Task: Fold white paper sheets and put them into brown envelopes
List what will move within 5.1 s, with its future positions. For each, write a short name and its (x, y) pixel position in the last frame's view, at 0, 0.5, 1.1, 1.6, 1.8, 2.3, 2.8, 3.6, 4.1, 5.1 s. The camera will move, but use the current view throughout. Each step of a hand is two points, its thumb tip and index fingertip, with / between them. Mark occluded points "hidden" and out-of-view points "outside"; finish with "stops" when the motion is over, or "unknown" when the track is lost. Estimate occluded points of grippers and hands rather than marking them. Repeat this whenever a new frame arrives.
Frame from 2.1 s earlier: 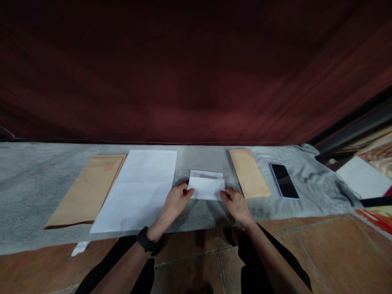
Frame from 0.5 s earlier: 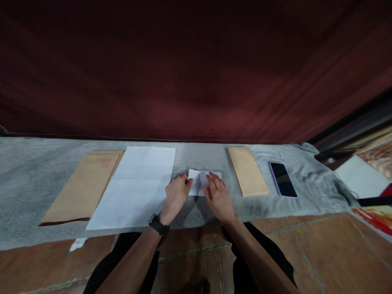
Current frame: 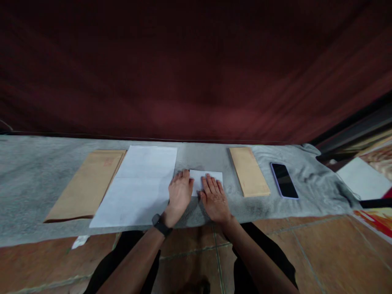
left hand: (194, 179)/(192, 176) (212, 194)/(209, 177) (198, 184)/(198, 171) (213, 199)/(213, 182) (211, 199)/(207, 181) (196, 188)/(194, 174) (202, 204)/(206, 186) (197, 196)/(193, 179) (203, 189)/(206, 174) (197, 185)/(194, 170)
right hand: (203, 193)/(203, 179) (207, 193)/(206, 179) (216, 189)/(220, 176) (206, 202)/(203, 188) (210, 197)/(209, 183) (216, 192)/(220, 178) (204, 204)/(206, 185) (215, 197)/(221, 181) (205, 188)/(207, 175) (213, 191)/(221, 175)

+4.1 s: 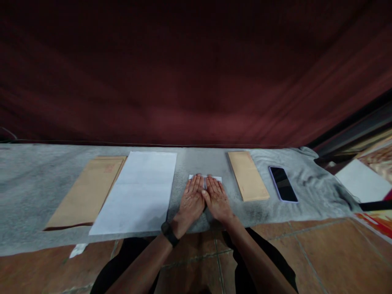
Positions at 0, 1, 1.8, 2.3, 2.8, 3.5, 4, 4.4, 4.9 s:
left hand: (202, 194)/(205, 179) (196, 190)/(193, 175) (190, 190)/(189, 177) (196, 188)/(190, 175) (199, 188)/(197, 177) (193, 191)/(194, 177) (204, 206)/(206, 189) (194, 204)/(193, 187) (196, 206)/(202, 194)
right hand: (204, 193)/(206, 180) (212, 195)/(219, 179) (211, 201)/(218, 185) (200, 205)/(204, 186) (223, 181)/(219, 179) (216, 195)/(218, 189) (202, 203)/(202, 186) (207, 203)/(211, 186) (217, 194)/(214, 186)

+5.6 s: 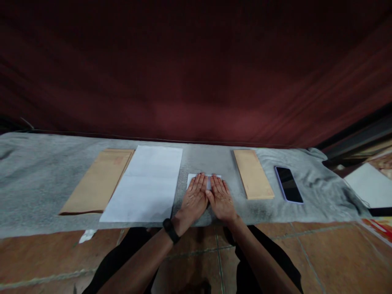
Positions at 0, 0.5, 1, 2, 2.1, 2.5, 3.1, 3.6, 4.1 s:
left hand: (205, 193)/(207, 179) (201, 191)/(197, 176) (202, 191)/(197, 176) (215, 210)/(215, 192) (214, 209)/(214, 191) (211, 194)/(213, 180) (202, 189)/(204, 176) (208, 197)/(213, 185) (197, 192)/(197, 178)
right hand: (207, 192)/(210, 178) (216, 192)/(218, 178) (208, 199)/(209, 183) (218, 196)/(219, 182) (218, 197)/(219, 182) (219, 197)/(220, 182) (213, 196)/(212, 182) (215, 191)/(217, 176) (219, 191)/(221, 178)

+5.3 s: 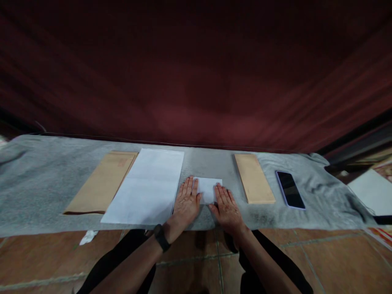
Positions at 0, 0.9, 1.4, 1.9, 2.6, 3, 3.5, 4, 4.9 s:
folded white paper: (206, 190) (207, 194) (214, 184) (212, 191) (209, 195) stops
left hand: (199, 194)/(197, 181) (194, 188)/(189, 174) (198, 179)/(197, 171) unknown
right hand: (211, 205)/(216, 187) (202, 209)/(206, 190) (218, 192)/(214, 180) (223, 189)/(222, 184) (219, 193)/(221, 180) (208, 202)/(208, 187) (216, 199)/(221, 185) stops

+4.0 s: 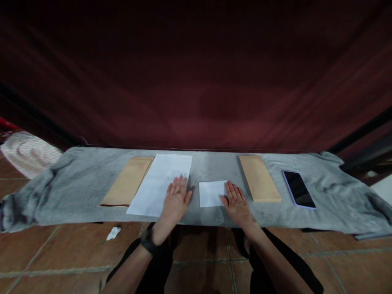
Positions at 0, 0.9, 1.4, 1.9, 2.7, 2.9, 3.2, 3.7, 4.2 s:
brown envelope: (127, 181) (125, 179) (141, 180) (158, 181) (161, 186) stops
left hand: (187, 191)/(184, 179) (130, 186)/(114, 187) unknown
right hand: (223, 197)/(227, 184) (223, 197)/(226, 184) (223, 196)/(226, 183) (223, 196)/(226, 184) (214, 206)/(209, 192) (215, 203)/(210, 190) (220, 200)/(218, 186) (227, 198)/(229, 185) (211, 218)/(212, 200)

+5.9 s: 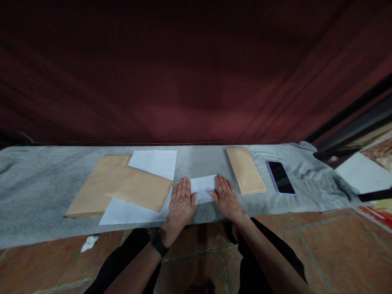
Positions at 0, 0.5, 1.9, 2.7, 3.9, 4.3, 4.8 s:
brown envelope: (140, 188) (140, 188) (140, 188) (142, 189) (145, 197) (159, 193) (176, 184)
left hand: (194, 194)/(190, 180) (199, 199)/(196, 184) (193, 186)/(187, 173) (149, 219)/(170, 185) (163, 219)/(174, 182) (169, 219)/(172, 174) (185, 205)/(188, 165)
right hand: (211, 192)/(215, 177) (216, 188)/(220, 176) (215, 186)/(213, 183) (214, 186)/(212, 185) (175, 198)/(172, 197) (183, 188)/(186, 192) (196, 185)/(200, 186)

